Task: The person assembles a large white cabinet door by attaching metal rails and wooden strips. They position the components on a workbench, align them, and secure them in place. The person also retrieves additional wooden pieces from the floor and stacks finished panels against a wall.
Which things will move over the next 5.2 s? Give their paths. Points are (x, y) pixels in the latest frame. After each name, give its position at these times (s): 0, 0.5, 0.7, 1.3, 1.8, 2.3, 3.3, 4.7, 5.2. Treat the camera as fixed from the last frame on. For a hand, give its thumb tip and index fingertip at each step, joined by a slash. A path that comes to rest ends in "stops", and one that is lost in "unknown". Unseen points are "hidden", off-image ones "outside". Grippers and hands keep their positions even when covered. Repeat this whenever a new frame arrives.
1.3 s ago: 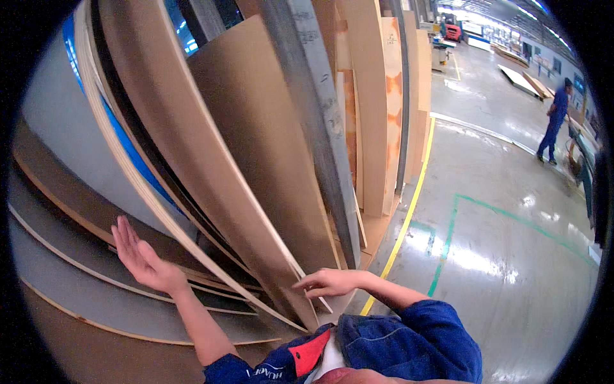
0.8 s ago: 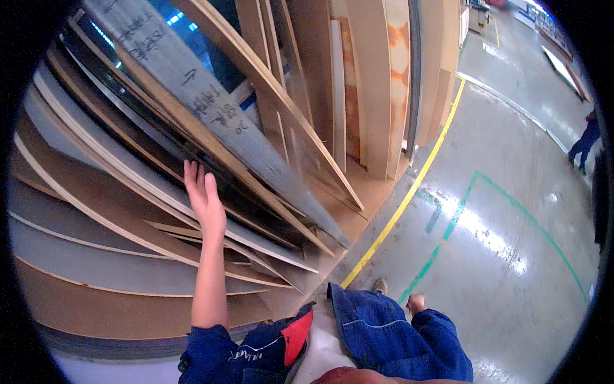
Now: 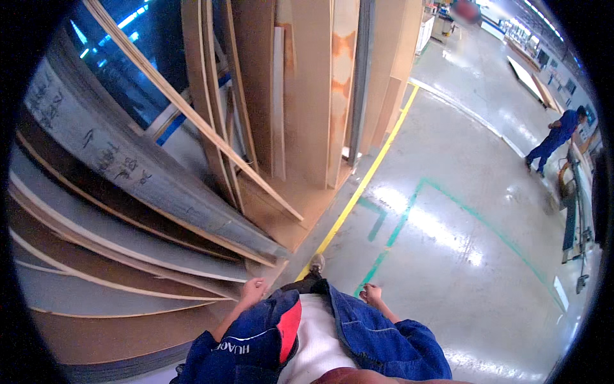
small white-faced plywood board: (278, 104) (278, 104) (278, 104) (278, 104) (284, 52) (285, 52) (267, 68) (317, 74) (347, 103)
left hand: (262, 281)/(262, 278) (293, 256)/(293, 257) (299, 236)/(301, 238) (314, 193)/(315, 196) (293, 53)/(285, 51) (288, 50)/(279, 41) (280, 58)/(269, 55) (294, 44)/(282, 39) (337, 40)/(338, 45)
right hand: (365, 284)/(363, 283) (396, 246)/(393, 248) (405, 243)/(403, 245) (418, 191)/(416, 193) (422, 197)/(424, 198) (419, 192)/(419, 194) (392, 147)/(390, 149) (348, 81)/(344, 73) (381, 141)/(379, 131)

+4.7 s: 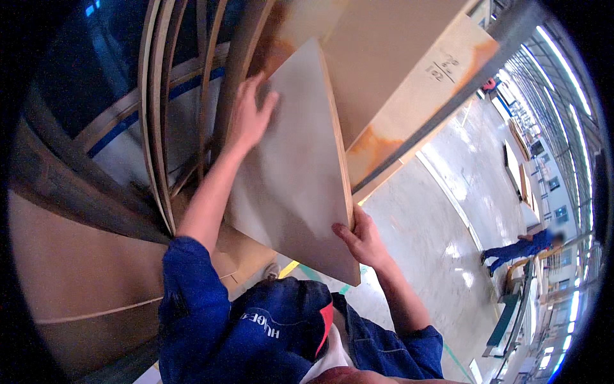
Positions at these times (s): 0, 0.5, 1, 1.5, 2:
small white-faced plywood board: (296, 168) (311, 230) (324, 274) (379, 357) outside
left hand: (279, 96)/(264, 75) (360, 131)/(355, 130) (401, 237)/(375, 228) (433, 336)/(411, 330) outside/(425, 382)
right hand: (337, 229)/(339, 202) (341, 313)/(345, 296) (335, 344)/(342, 349) outside outside

